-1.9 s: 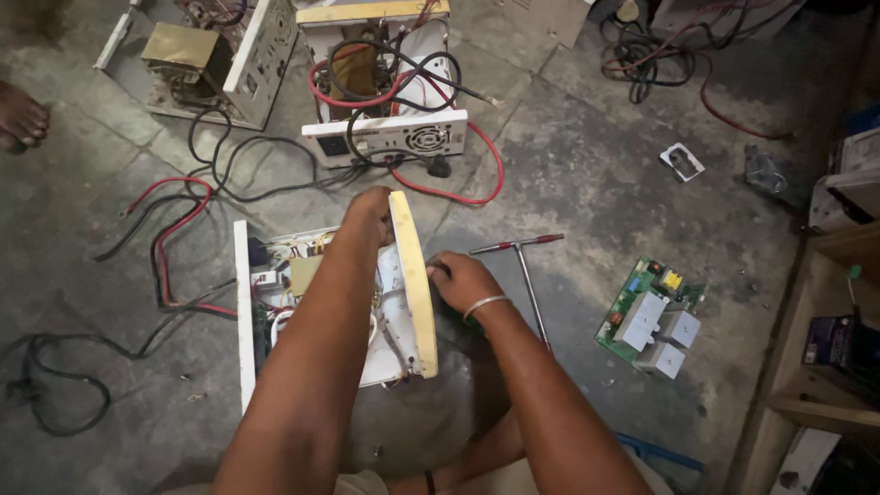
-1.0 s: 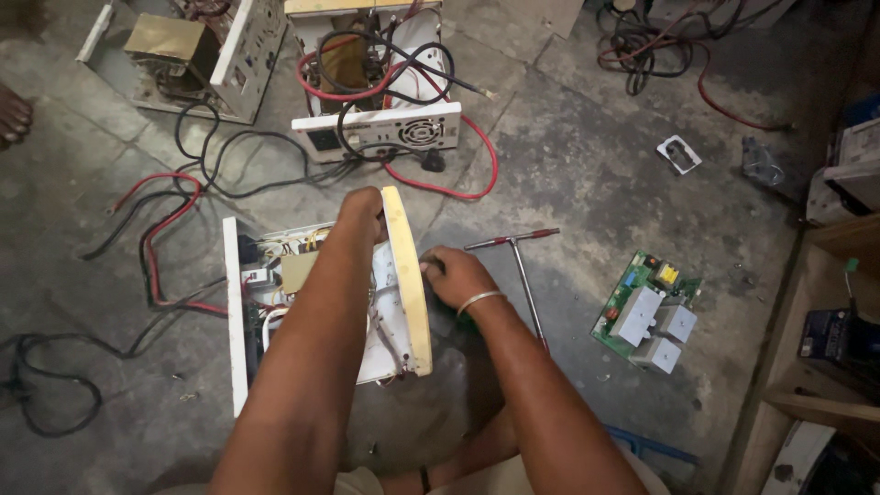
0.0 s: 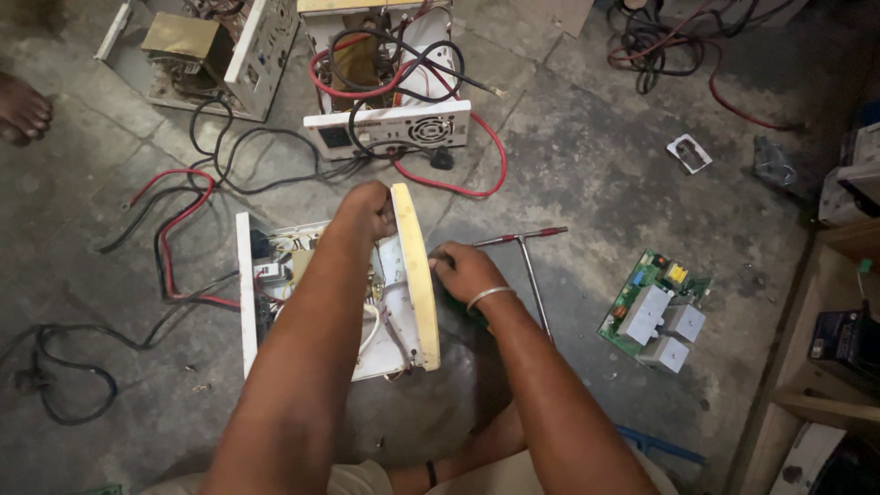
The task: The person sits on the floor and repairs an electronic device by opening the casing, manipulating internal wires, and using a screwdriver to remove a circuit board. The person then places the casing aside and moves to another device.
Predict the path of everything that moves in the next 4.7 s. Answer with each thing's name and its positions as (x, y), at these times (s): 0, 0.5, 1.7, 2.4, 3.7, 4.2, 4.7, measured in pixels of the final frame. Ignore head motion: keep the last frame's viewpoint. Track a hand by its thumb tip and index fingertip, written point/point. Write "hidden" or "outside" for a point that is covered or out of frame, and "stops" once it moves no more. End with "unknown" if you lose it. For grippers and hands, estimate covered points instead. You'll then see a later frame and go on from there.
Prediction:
left hand: (386, 194)/(396, 191) (384, 200)/(388, 191) (388, 197)/(389, 192) (304, 268)/(316, 246) (167, 356)/(181, 346) (388, 313)/(397, 302) (403, 319)/(419, 304)
right hand: (432, 263)/(434, 257) (430, 264)/(433, 258) (429, 265)/(432, 258) (434, 259)/(441, 248) (416, 290)/(427, 285) (405, 281)/(413, 280) (403, 280)/(405, 279)

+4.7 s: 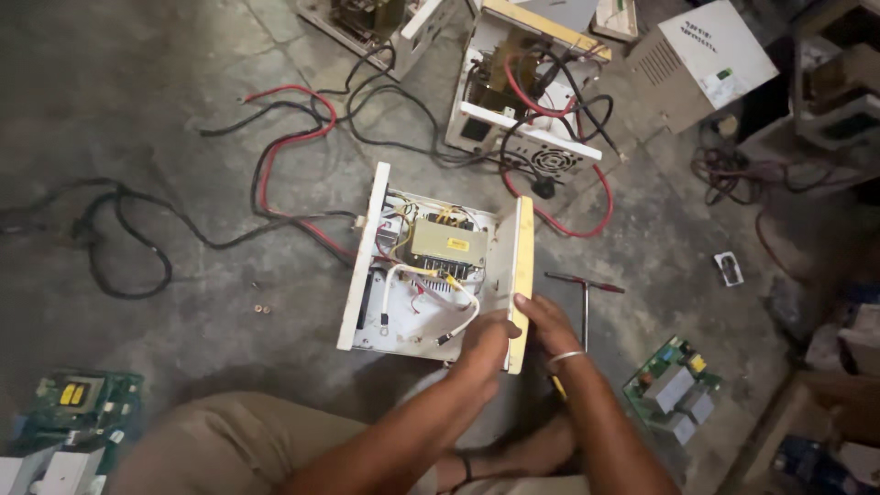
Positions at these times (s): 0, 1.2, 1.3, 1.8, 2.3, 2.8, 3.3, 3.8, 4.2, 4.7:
white open inverter chassis with transformer: (430, 275) (421, 276) (421, 274) (435, 275) (436, 273) (437, 275) (437, 289) (437, 295) (437, 295) (431, 279)
yellowed plastic front panel: (521, 283) (536, 293) (536, 292) (546, 286) (546, 288) (539, 290) (532, 297) (533, 302) (533, 299) (538, 295)
bundle of thin internal wires with connectors: (474, 351) (474, 351) (474, 351) (474, 351) (474, 351) (474, 351) (474, 351) (474, 351) (485, 347) (472, 333)
left hand: (514, 333)/(522, 322) (515, 296)/(526, 303) (516, 298)/(526, 305) (515, 294)/(536, 304) (523, 306)/(529, 314) (523, 310)/(530, 318) (524, 357)/(515, 347) (477, 409)/(475, 376) (500, 381)/(496, 349) (484, 369)/(484, 350)
right hand: (520, 297)/(506, 294) (550, 294)/(516, 304) (549, 295)/(516, 303) (557, 292)/(537, 290) (556, 293)/(523, 299) (548, 296)/(537, 285) (552, 296)/(546, 296) (548, 319)/(548, 303) (546, 319)/(542, 310) (543, 310)/(544, 292)

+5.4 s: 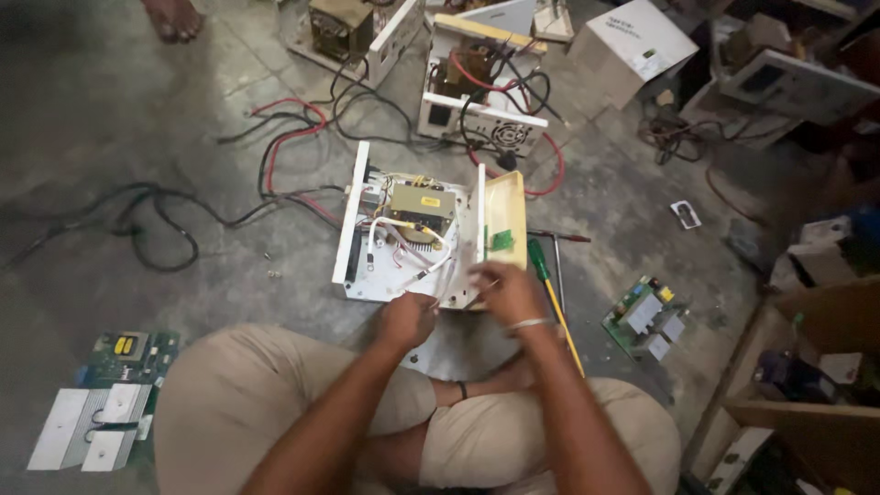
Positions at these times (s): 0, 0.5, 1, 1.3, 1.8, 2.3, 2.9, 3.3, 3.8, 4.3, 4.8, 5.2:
left hand: (435, 309)/(436, 302) (425, 307)/(428, 309) (425, 309)/(432, 317) (425, 313)/(421, 320) (426, 313)/(427, 318) (434, 316)/(430, 322) (420, 309)/(414, 322) (427, 309)/(428, 325) (420, 310)/(423, 323) (430, 321)/(430, 323) (425, 314)/(429, 322) (420, 317)/(412, 318)
right hand: (479, 286)/(476, 278) (447, 300)/(439, 309) (442, 300)/(433, 305) (439, 303)/(430, 304) (434, 304)/(431, 308) (437, 294)/(434, 290) (437, 300)/(433, 300) (451, 288)/(440, 294) (438, 301)/(435, 297) (442, 290)/(434, 295) (438, 300)/(433, 287) (443, 291)/(434, 292)

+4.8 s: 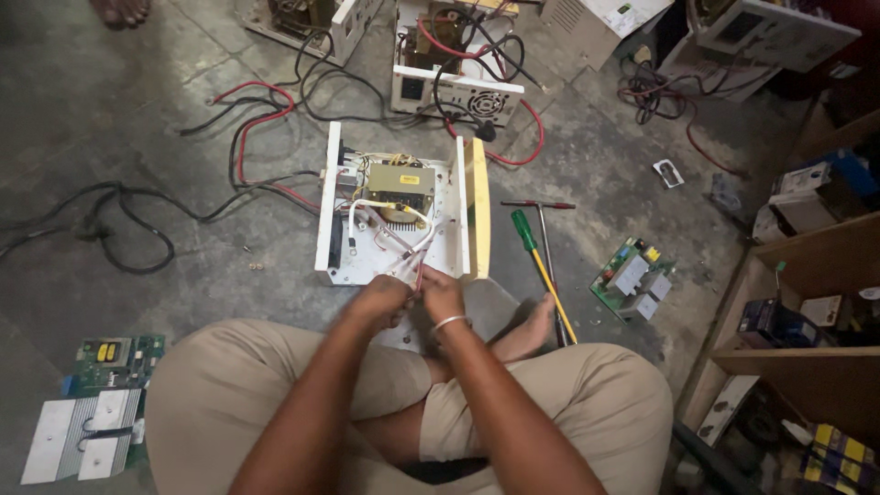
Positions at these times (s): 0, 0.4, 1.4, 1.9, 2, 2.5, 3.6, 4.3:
bundle of thin internal wires with connectors: (418, 276) (418, 273) (425, 278) (426, 277) (428, 276) (426, 271) (443, 267) (430, 266)
left hand: (410, 290)/(415, 298) (406, 294)/(398, 295) (419, 294)/(424, 302) (414, 285)/(407, 295) (403, 288)/(399, 294) (420, 291)/(421, 297) (431, 292)/(437, 252) (429, 286)/(403, 249)
right hand: (422, 275)/(416, 262) (427, 265)/(418, 267) (439, 258)/(424, 262) (435, 265)/(428, 266) (440, 269)/(432, 262) (433, 263)/(423, 254) (437, 275)/(457, 252) (437, 271)/(437, 248)

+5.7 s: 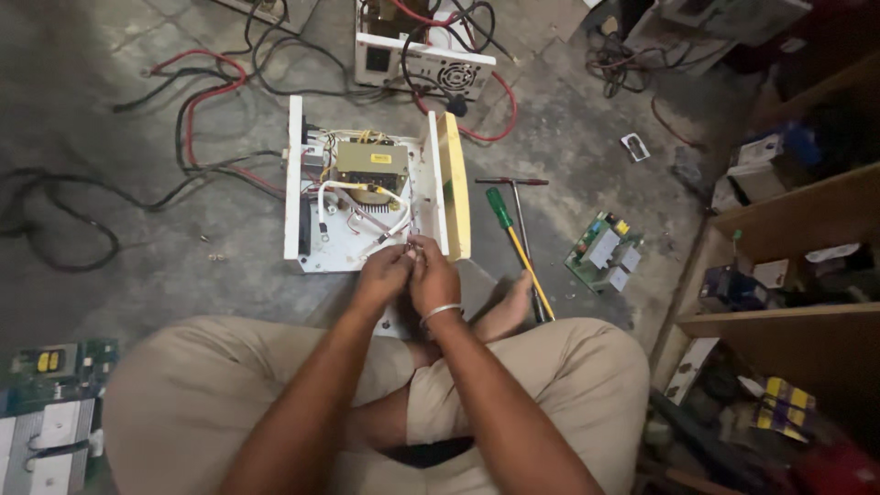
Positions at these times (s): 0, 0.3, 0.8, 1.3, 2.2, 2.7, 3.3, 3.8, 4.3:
left hand: (409, 256)/(415, 259) (392, 259)/(396, 250) (399, 250)/(414, 255) (393, 253)/(396, 256) (400, 258)/(387, 250) (407, 282)/(399, 275) (411, 288)/(396, 270) (408, 264)/(413, 259) (405, 268)/(414, 249)
right hand: (419, 254)/(414, 238) (426, 261)/(417, 245) (405, 278)/(402, 275) (409, 260)/(413, 232) (414, 253)/(418, 231) (412, 230)/(403, 221) (409, 236)/(406, 229) (403, 255)/(403, 245) (416, 292)/(411, 276)

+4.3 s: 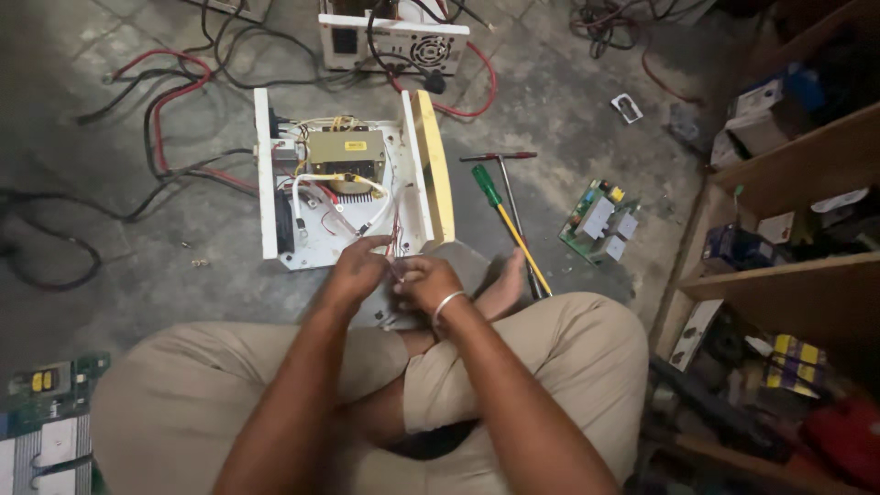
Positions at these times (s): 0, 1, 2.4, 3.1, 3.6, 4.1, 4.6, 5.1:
bundle of thin internal wires with connectors: (395, 252) (391, 252) (395, 231) (395, 226) (399, 243) (401, 232) (381, 242) (387, 239)
left hand: (385, 261)/(394, 239) (382, 259)/(385, 247) (399, 275)/(393, 242) (369, 293)/(340, 283) (346, 277)/(326, 271) (397, 246)/(404, 237) (368, 239)/(381, 244) (390, 248)/(392, 261)
right hand: (400, 283)/(394, 268) (404, 273)/(408, 257) (368, 84)/(354, 60) (393, 241)/(386, 210) (395, 235)/(389, 226) (412, 218)/(403, 204) (396, 264)/(388, 247) (387, 292)/(373, 283)

